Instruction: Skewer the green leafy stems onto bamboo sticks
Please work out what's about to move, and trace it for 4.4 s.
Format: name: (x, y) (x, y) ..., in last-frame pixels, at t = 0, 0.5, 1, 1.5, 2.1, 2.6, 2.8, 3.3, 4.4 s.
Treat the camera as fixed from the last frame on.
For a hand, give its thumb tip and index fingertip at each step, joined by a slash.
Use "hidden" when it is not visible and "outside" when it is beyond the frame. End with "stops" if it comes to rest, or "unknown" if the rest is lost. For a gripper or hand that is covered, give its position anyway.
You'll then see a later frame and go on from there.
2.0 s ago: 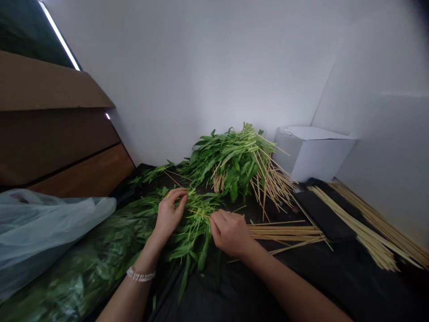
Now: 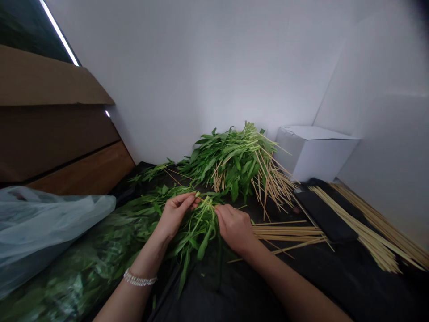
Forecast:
bamboo skewer with leafy stems: (212, 205) (211, 206) (204, 220) (200, 223) (201, 222) (206, 212) (209, 208) stops
green leafy stem: hidden hidden hidden hidden (178, 212) (179, 208) (186, 214) (181, 209) (190, 217)
left hand: (195, 197)/(197, 195) (199, 201)/(200, 198) (178, 188)/(183, 186) (189, 201)/(192, 198) (189, 202)/(187, 202) (188, 195)/(186, 192) (194, 201)/(198, 195) (190, 194)/(190, 189) (201, 201)/(199, 196)
right hand: (219, 211)/(215, 211) (219, 213)/(214, 213) (210, 223)/(212, 228) (208, 227)/(210, 233) (208, 226)/(211, 232) (213, 217)/(214, 223) (216, 214)/(215, 219) stops

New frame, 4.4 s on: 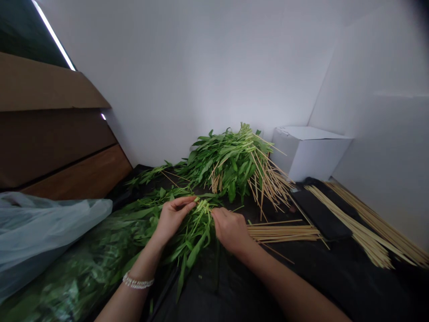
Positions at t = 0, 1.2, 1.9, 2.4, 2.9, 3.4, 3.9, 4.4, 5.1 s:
bamboo skewer with leafy stems: (208, 207) (207, 209) (207, 210) (201, 221) (197, 227) (202, 217) (207, 208) stops
green leafy stem: hidden hidden hidden hidden (173, 211) (170, 208) (183, 216) (187, 219) (188, 219)
left hand: (198, 203)/(196, 198) (200, 207)/(199, 206) (196, 206)/(196, 204) (182, 194)/(186, 192) (185, 202)/(189, 196) (180, 194)/(181, 190) (194, 201)/(194, 197) (199, 204)/(199, 201) (197, 203)/(197, 199)
right hand: (216, 215)/(214, 219) (214, 216)/(213, 219) (214, 217)/(211, 219) (207, 225)/(210, 231) (204, 232)/(207, 237) (208, 221)/(210, 227) (214, 214)/(212, 217) stops

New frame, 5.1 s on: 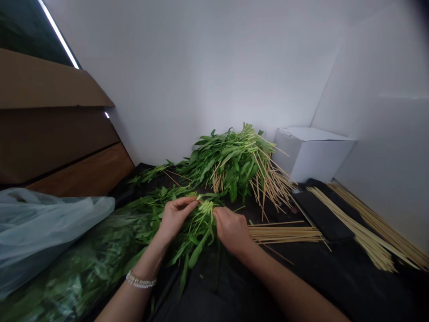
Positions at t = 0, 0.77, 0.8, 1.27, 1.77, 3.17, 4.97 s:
bamboo skewer with leafy stems: (210, 207) (210, 208) (210, 208) (200, 199) (193, 179) (180, 186) hidden
left hand: (199, 203)/(198, 198) (200, 204)/(200, 202) (200, 204)/(201, 203) (186, 196)/(184, 193) (153, 187)/(177, 190) (209, 209)/(215, 208) unknown
right hand: (216, 213)/(214, 216) (217, 213)/(214, 217) (217, 213)/(214, 217) (217, 209)/(216, 210) (228, 200)/(224, 201) (212, 218)/(206, 217) (217, 225)/(210, 219)

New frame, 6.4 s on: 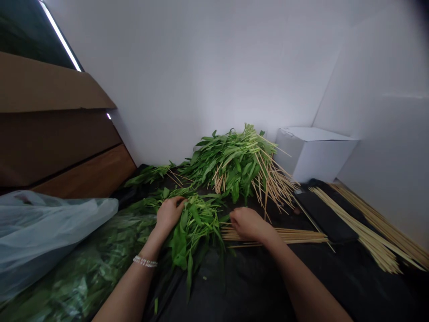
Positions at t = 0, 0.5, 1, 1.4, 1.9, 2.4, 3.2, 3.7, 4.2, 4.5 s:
bamboo skewer: (258, 228) (258, 211) (244, 205) (232, 211) (233, 212) (232, 215) (226, 213) (229, 205) (229, 207) (228, 209)
green leafy stem with pale stalk: hidden (179, 226) (180, 217) (193, 227) (194, 229) (195, 233) (200, 237) (209, 231) stops
left hand: (184, 201)/(185, 200) (181, 205)/(185, 203) (180, 190)/(182, 187) (199, 199)/(201, 194) (202, 200)/(203, 195) (203, 203)/(204, 199) (210, 210)/(212, 207) (199, 204)/(198, 206) (198, 201)/(198, 199) (190, 195)/(190, 190)
right hand: (236, 220)/(235, 225) (230, 212)/(229, 216) (236, 203)/(230, 198) (226, 209)/(218, 202) (226, 210)/(218, 202) (225, 212)/(217, 205) (222, 215)/(215, 210) (229, 209)/(223, 205) (227, 209)/(222, 205) (226, 210)/(220, 206)

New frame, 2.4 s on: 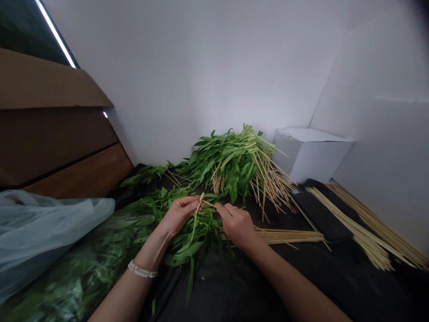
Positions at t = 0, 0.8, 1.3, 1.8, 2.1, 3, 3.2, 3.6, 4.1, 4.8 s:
bamboo skewer: (231, 215) (225, 213) (228, 205) (228, 207) (227, 209) (226, 211) (226, 211) (225, 213) (221, 216) (215, 223)
green leafy stem with pale stalk: (193, 233) (198, 237) (208, 231) (208, 231) (208, 232) (206, 234) (206, 234) (205, 236) (202, 240) (200, 245)
green leafy stem: hidden hidden hidden (184, 217) (182, 214) (191, 223) (191, 223) (193, 225) hidden hidden
left hand: (201, 203)/(202, 198) (208, 210)/(210, 207) (197, 204)/(196, 206) (196, 201)/(196, 199) (188, 194)/(188, 190) (199, 202)/(199, 199) (199, 202)/(199, 199) (199, 204)/(200, 203) (193, 198)/(201, 202) (188, 208)/(191, 206)
right hand: (224, 212)/(216, 205) (221, 214)/(214, 210) (228, 208)/(221, 205) (226, 209)/(220, 205) (224, 210)/(219, 205) (224, 212)/(217, 206) (224, 212)/(217, 205) (223, 214)/(215, 208) (218, 219)/(213, 217) (215, 228)/(213, 231)

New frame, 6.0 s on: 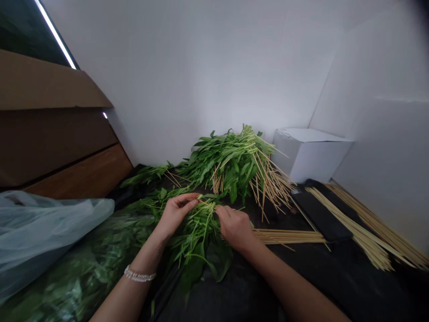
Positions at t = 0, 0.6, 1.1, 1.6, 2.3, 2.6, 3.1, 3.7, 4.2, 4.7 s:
bamboo skewer: (223, 211) (222, 211) (221, 212) (219, 216) (212, 226) (211, 227) (211, 226) (215, 210) stops
green leafy stem with pale stalk: (204, 237) (204, 237) (204, 238) (203, 241) (199, 247) (199, 247) (199, 246) (202, 238) stops
left hand: (200, 201)/(200, 196) (202, 204)/(200, 201) (206, 208)/(202, 203) (190, 202)/(196, 204) (190, 202)/(191, 203) (193, 207)/(195, 207) (195, 212)/(199, 211) (190, 206)/(197, 202) (198, 201)/(199, 203) (200, 201)/(199, 205)
right hand: (221, 213)/(217, 213) (221, 214)/(217, 214) (220, 214)/(217, 215) (217, 220)/(215, 222) (211, 232)/(211, 236) (211, 233)/(210, 236) (211, 233)/(210, 236) (218, 217)/(217, 221) stops

